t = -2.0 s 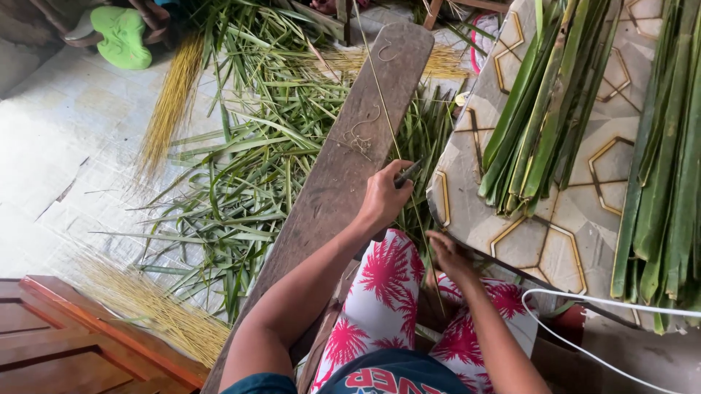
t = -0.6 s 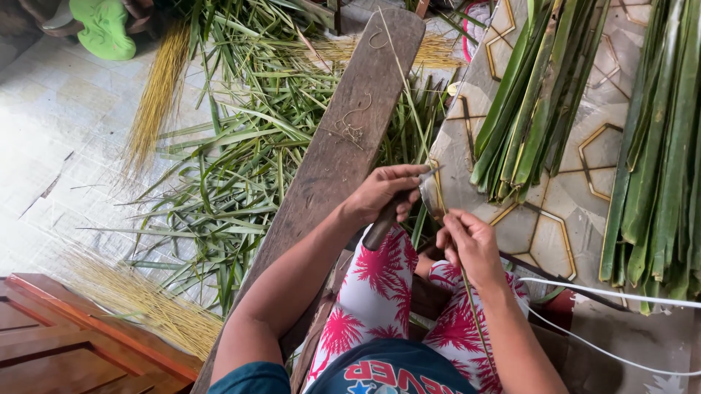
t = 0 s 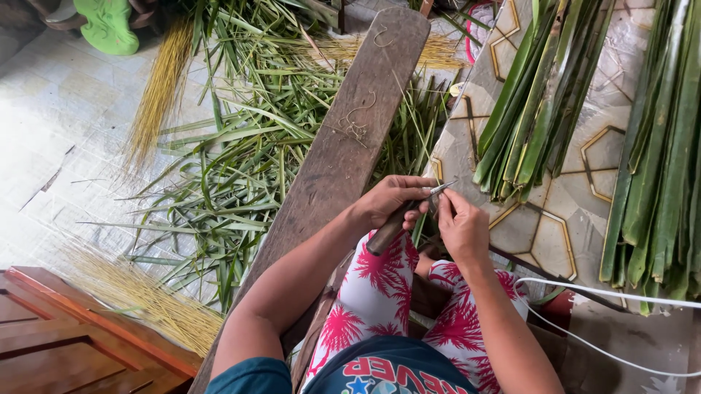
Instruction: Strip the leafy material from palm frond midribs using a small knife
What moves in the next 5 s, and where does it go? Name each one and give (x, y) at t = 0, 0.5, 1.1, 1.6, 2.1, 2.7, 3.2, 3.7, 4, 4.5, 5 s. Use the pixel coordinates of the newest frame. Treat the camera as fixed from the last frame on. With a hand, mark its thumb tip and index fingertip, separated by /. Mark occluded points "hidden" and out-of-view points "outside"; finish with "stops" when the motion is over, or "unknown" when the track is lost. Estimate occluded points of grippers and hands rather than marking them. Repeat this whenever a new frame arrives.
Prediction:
small wooden-handled knife: (403, 213) (403, 213) (390, 199) (389, 200) (387, 193) (377, 186) (364, 175) (339, 163) (357, 169) (397, 211) (397, 212)
thin palm midrib: (436, 186) (437, 189) (429, 204) (435, 208) (433, 208) (431, 225) (434, 243) (425, 257) (447, 237) (436, 208) (437, 208)
left hand: (425, 192)/(435, 182) (424, 193)/(433, 185) (409, 178)/(416, 171) (409, 178)/(416, 171) (407, 175)/(414, 168) (395, 163)/(402, 160) (381, 151)/(388, 147) (350, 129)/(357, 121) (372, 140)/(381, 121) (420, 191)/(431, 184) (421, 192)/(430, 185)
right hand: (441, 197)/(442, 191) (442, 204)/(437, 198) (436, 220)/(428, 214) (443, 225)/(437, 217) (442, 228)/(436, 220) (444, 265)/(437, 251) (449, 290)/(443, 274) (455, 311)/(445, 299) (454, 276)/(448, 263) (448, 214)/(446, 204) (440, 212)/(435, 205)

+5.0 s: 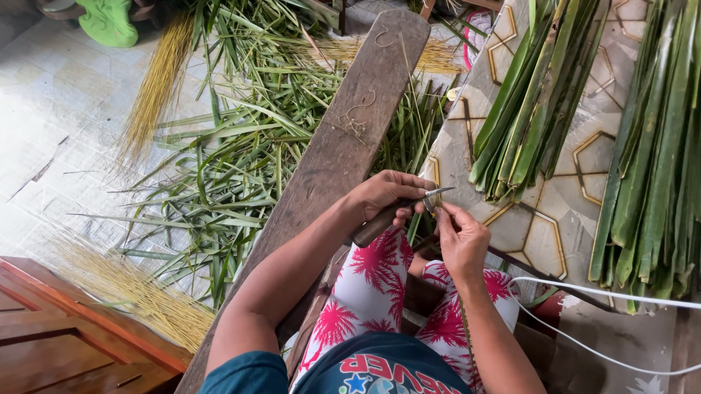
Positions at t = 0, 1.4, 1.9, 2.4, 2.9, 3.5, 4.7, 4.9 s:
small wooden-handled knife: (396, 211) (336, 158) (366, 185) (395, 212) (368, 180) (339, 159) (382, 190) (374, 185)
thin palm midrib: (436, 208) (425, 248) (447, 232) (439, 210) (432, 231) (431, 256) (432, 216) (429, 223)
left hand: (421, 192)/(429, 185) (349, 125)/(355, 120) (389, 162)/(404, 154) (420, 194)/(430, 186) (390, 156)/(397, 149) (356, 129)/(364, 121) (405, 171)/(414, 163) (395, 160)/(404, 152)
right hand: (439, 211)/(434, 205) (441, 284)/(443, 269) (455, 261)/(459, 249) (447, 231)/(448, 223) (441, 260)/(443, 249) (455, 298)/(456, 283) (441, 240)/(435, 233) (441, 254)/(434, 246)

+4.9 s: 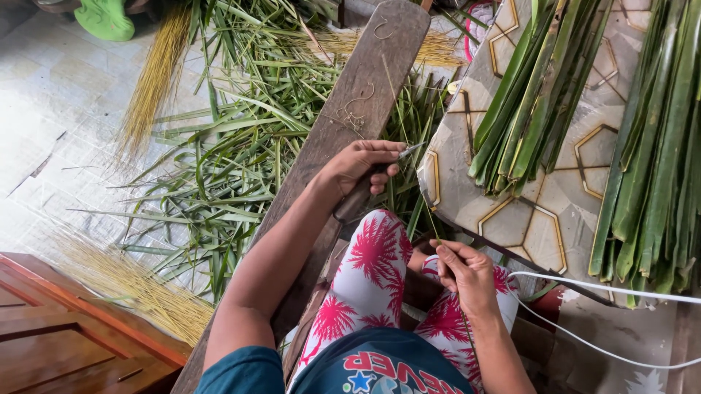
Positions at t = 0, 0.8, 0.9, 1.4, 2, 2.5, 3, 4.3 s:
small wooden-handled knife: (372, 178) (359, 170) (359, 170) (354, 170) (396, 208) (361, 172) (351, 166) (371, 180)
thin palm midrib: (428, 217) (430, 241) (431, 241) (443, 245) (443, 209) (430, 229) (433, 245) (427, 212)
left hand: (394, 153)/(403, 145) (380, 145)/(387, 141) (380, 145)/(387, 141) (373, 142)/(385, 132) (420, 191)/(431, 184) (383, 148)/(392, 142) (372, 141)/(378, 136) (392, 159)/(402, 151)
right hand: (441, 248)/(434, 240) (449, 286)/(438, 281) (451, 287)/(440, 281) (460, 286)/(447, 282) (454, 234)/(440, 230) (451, 268)/(438, 267) (456, 287)/(443, 284) (439, 232)/(429, 230)

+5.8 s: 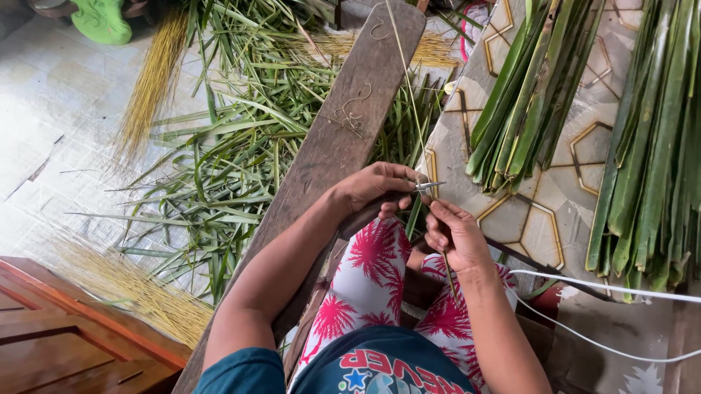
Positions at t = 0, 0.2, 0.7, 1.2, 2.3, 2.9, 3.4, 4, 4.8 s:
small wooden-handled knife: (386, 200) (385, 197) (378, 191) (374, 185) (382, 194) (353, 161) (399, 204) (374, 177) (387, 200)
thin palm midrib: (423, 153) (422, 148) (419, 154) (415, 165) (420, 152) (412, 169) (427, 151) (403, 147) (422, 149)
left hand: (412, 186)/(420, 180) (410, 184)/(418, 178) (402, 174)/(411, 169) (397, 165)/(407, 156) (407, 175)/(417, 169) (366, 129)/(373, 117) (421, 183)/(431, 175) (392, 149)/(398, 142) (411, 182)/(421, 176)
right hand: (437, 204)/(426, 198) (436, 207)/(427, 200) (431, 213)/(420, 206) (428, 226)/(416, 219) (437, 208)/(427, 207) (434, 221)/(428, 215) (439, 192)/(436, 185) (424, 210)/(418, 203) (438, 205)/(432, 197)

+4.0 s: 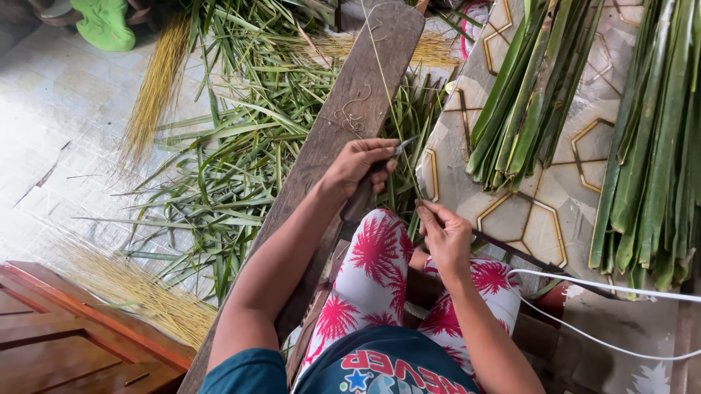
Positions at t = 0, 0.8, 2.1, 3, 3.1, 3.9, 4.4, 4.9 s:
small wooden-handled knife: (372, 177) (385, 200) (389, 207) (331, 150) (325, 148) (375, 170) (398, 204) (394, 201)
thin palm midrib: (401, 148) (419, 149) (410, 150) (395, 174) (400, 169) (394, 131) (410, 127) (411, 124)
left hand: (389, 149)/(395, 142) (409, 182)/(419, 176) (412, 189)/(423, 182) (331, 116)/(334, 105) (324, 113)/(326, 100) (388, 140)/(394, 132) (420, 182)/(428, 175) (418, 180)/(423, 177)
right hand: (423, 210)/(416, 203) (437, 205)/(431, 197) (434, 211)/(430, 202) (433, 236)/(429, 229) (435, 234)/(431, 228) (432, 199)/(425, 193) (437, 188)/(431, 186) (435, 185)/(424, 198)

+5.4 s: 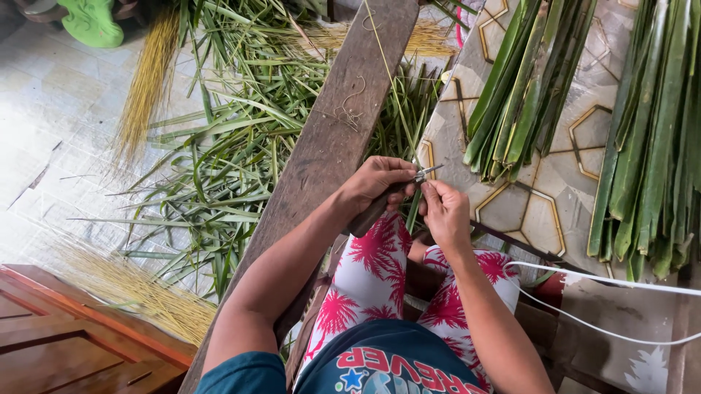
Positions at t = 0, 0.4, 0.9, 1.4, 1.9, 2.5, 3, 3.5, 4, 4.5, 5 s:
small wooden-handled knife: (389, 195) (381, 189) (343, 156) (390, 203) (372, 186) (374, 194) (375, 188) (354, 166) (383, 190) (348, 156) (388, 187)
thin palm midrib: (402, 118) (401, 123) (393, 170) (413, 118) (397, 123) (413, 121) (405, 121) (394, 121) (401, 116) (377, 123) (394, 112)
left hand: (412, 173)/(415, 171) (407, 171)/(411, 170) (357, 122)/(360, 119) (414, 184)/(420, 179) (396, 160)/(400, 157) (400, 170)/(410, 161) (401, 164)/(407, 160) (368, 132)/(373, 123) (405, 168)/(413, 162) (359, 122)/(363, 112) (409, 167)/(416, 160)
right hand: (425, 183)/(416, 198) (425, 196)/(413, 205) (424, 223)/(411, 226) (434, 188)/(422, 201) (425, 204)/(412, 208) (438, 203)/(424, 206) (429, 205)/(417, 210) (435, 205)/(424, 205) (426, 184)/(415, 192) (426, 206)/(416, 205) (428, 184)/(424, 180)

